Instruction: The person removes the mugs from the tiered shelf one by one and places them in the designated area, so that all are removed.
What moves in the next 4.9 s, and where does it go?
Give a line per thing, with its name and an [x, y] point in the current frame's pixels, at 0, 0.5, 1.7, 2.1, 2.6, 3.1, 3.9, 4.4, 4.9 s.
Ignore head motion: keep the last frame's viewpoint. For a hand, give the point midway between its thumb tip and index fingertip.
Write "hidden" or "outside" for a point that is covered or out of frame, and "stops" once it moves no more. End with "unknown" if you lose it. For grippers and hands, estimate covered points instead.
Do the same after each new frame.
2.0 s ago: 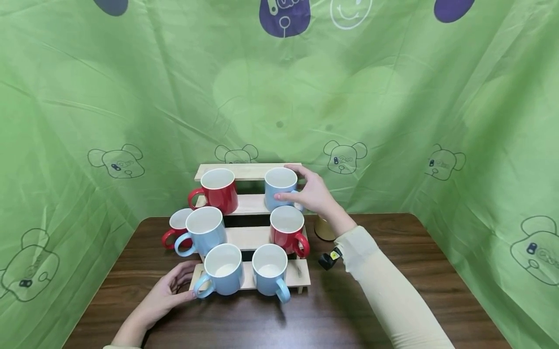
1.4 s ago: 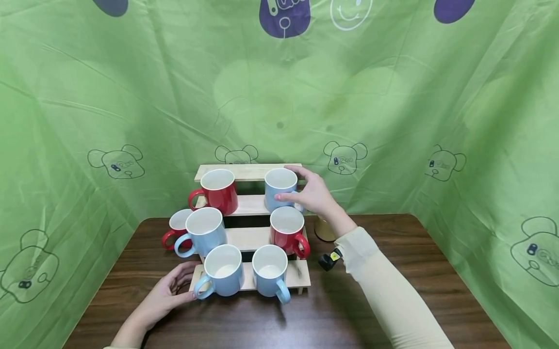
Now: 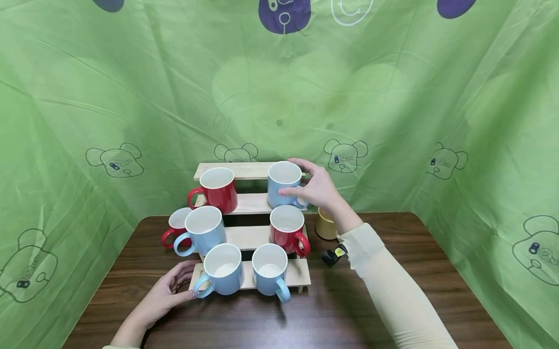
light blue mug: [285, 183] [288, 179] [308, 172] [326, 175] [340, 180] [350, 190] [367, 197] [368, 205] [367, 209]
right hand: [281, 176] [285, 171] [308, 162] [326, 165] [342, 171] [352, 182] [370, 189] [371, 196] [369, 201]

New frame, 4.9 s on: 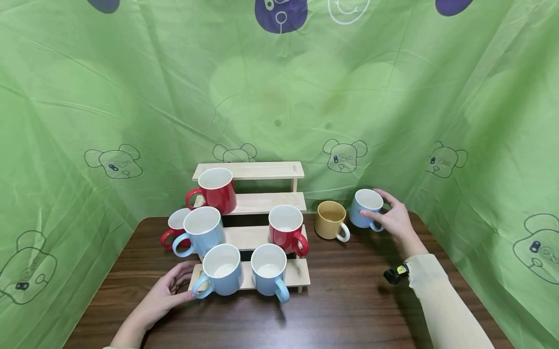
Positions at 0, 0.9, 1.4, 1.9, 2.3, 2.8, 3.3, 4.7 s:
light blue mug: [367, 208] [366, 216] [366, 219] stops
right hand: [369, 201] [369, 208] [369, 212] [367, 213] [368, 214] [368, 213] [367, 205] [307, 263]

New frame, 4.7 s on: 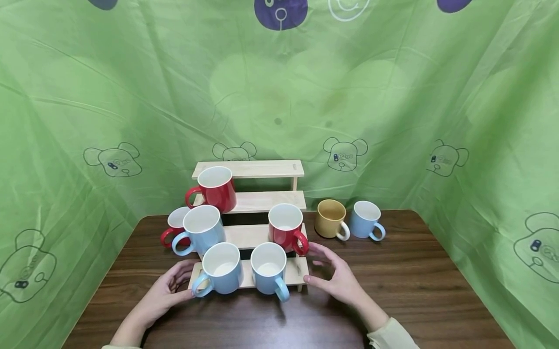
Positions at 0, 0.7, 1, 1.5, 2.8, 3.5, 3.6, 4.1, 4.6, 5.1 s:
left hand: [192, 278] [192, 277] [192, 277] [192, 277] [179, 267] [157, 217] [158, 210] [178, 184] [191, 176] [201, 178]
right hand: [306, 262] [302, 271] stops

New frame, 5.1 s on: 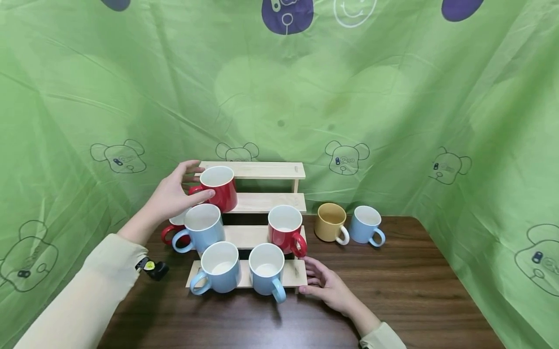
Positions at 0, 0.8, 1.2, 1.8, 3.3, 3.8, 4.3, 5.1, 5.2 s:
red mug: [218, 189] [218, 189] [219, 189] [218, 188] [210, 175] [194, 168] [167, 163] [137, 166] [136, 168]
left hand: [203, 177] [215, 180] [216, 181] [215, 180] [206, 166] [189, 160] [159, 155] [130, 158] [128, 160]

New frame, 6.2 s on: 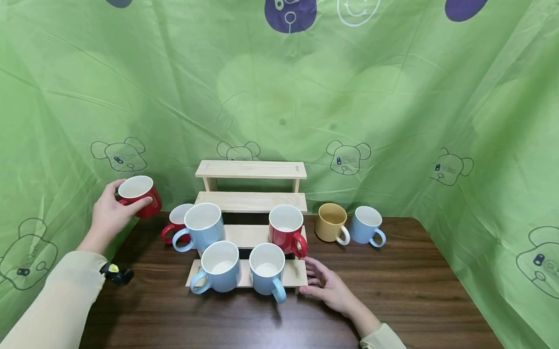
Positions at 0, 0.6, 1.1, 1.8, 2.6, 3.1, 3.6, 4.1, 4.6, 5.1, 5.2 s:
red mug: [141, 197] [143, 208] [146, 214] [146, 220] stops
left hand: [131, 190] [135, 201] [137, 208] [139, 214] [139, 214] [139, 214] [137, 210] [132, 194] [144, 189] [155, 191] [157, 193]

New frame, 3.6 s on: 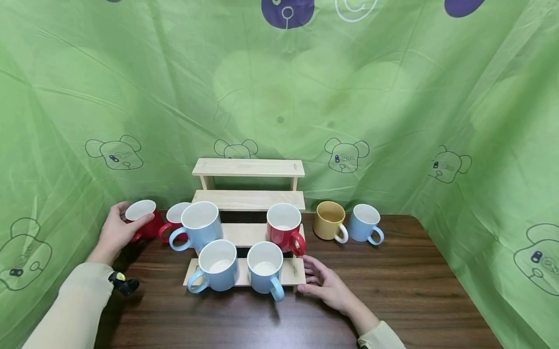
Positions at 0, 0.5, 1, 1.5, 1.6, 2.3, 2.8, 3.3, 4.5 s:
left hand: [134, 209] [128, 193] [140, 188] [151, 190] [153, 191] [171, 204] [180, 211] [187, 213] [195, 217]

